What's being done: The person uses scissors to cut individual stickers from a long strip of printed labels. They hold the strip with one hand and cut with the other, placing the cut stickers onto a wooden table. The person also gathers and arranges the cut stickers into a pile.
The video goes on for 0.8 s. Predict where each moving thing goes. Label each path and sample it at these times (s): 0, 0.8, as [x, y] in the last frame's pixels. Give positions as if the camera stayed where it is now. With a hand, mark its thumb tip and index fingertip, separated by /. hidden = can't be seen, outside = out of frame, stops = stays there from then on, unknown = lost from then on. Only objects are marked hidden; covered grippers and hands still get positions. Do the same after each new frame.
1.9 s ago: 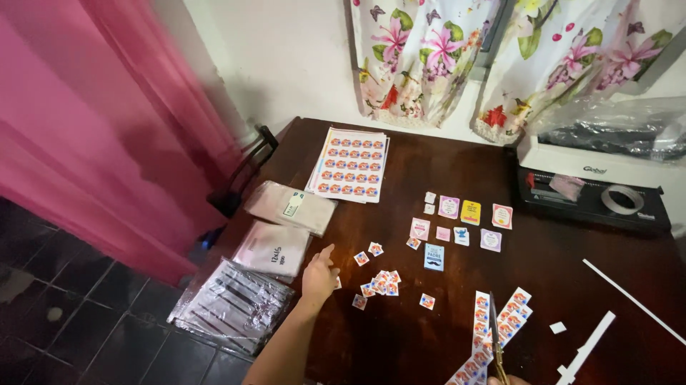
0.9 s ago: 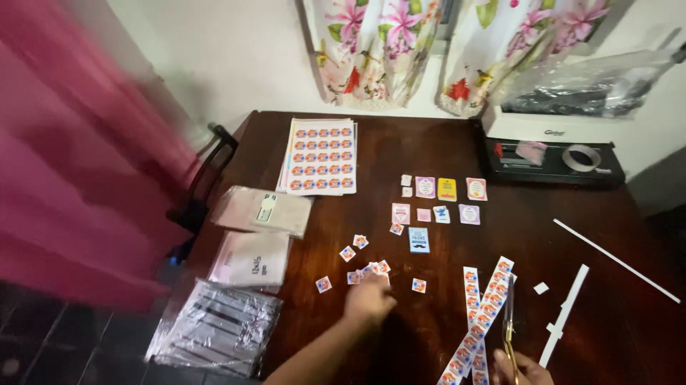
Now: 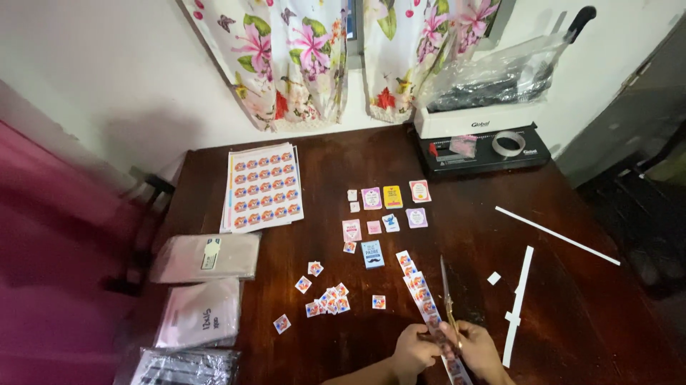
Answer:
gold-handled scissors: [448, 305] [492, 292]
left hand: [439, 354]/[439, 338] [413, 324]/[408, 322]
right hand: [443, 323]/[442, 333] [469, 312]/[470, 314]

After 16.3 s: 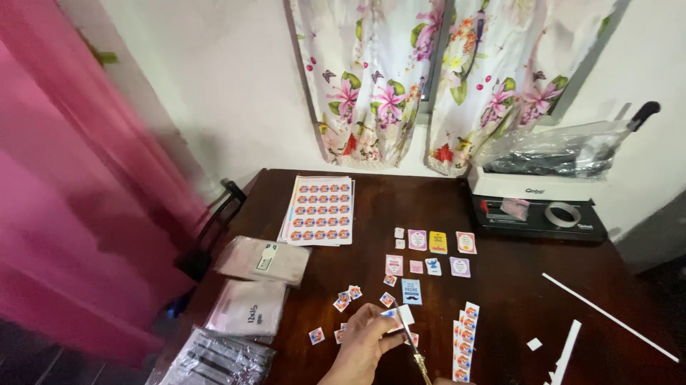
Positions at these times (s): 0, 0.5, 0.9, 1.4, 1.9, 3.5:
gold-handled scissors: hidden hidden hidden [489, 359] [484, 365] [476, 348]
strip of printed stickers: [394, 318] [529, 326] [377, 324] hidden hidden hidden
strip of printed stickers: [467, 342] [467, 342] [467, 342] [467, 342] [491, 337] [419, 325]
left hand: [392, 318]/[387, 318] [524, 323]/[522, 325] [381, 329]/[377, 327] outside outside [409, 317]/[398, 305]

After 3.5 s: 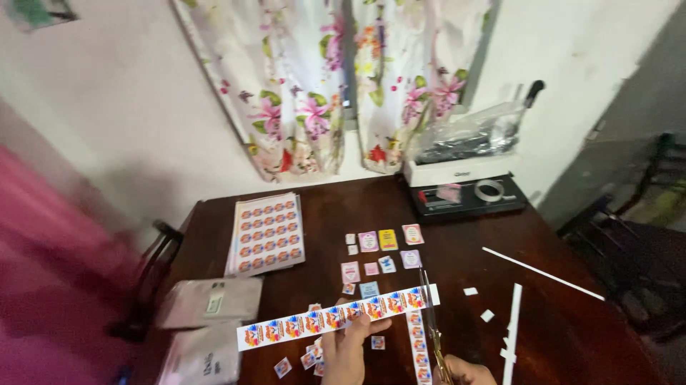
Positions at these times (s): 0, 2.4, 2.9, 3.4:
gold-handled scissors: [433, 326] hidden [358, 329] [355, 338]
strip of printed stickers: [338, 318] outside [217, 377] [212, 383]
left hand: [361, 314]/[351, 306] [299, 336]/[307, 336] [291, 348]/[289, 338] [291, 338]/[299, 331]

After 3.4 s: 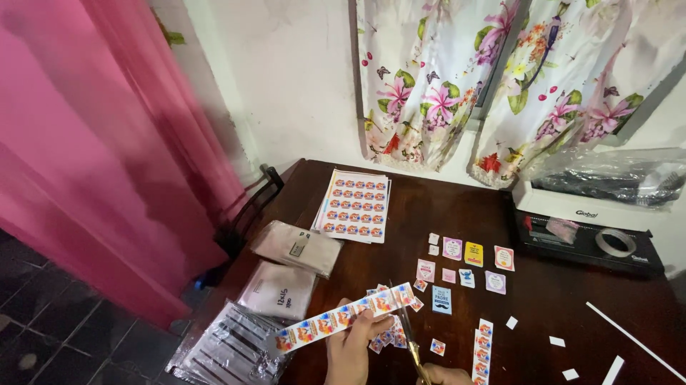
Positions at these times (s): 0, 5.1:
strip of printed stickers: [345, 318] [391, 310]
left hand: [366, 309]/[372, 306] [389, 310]/[391, 300]

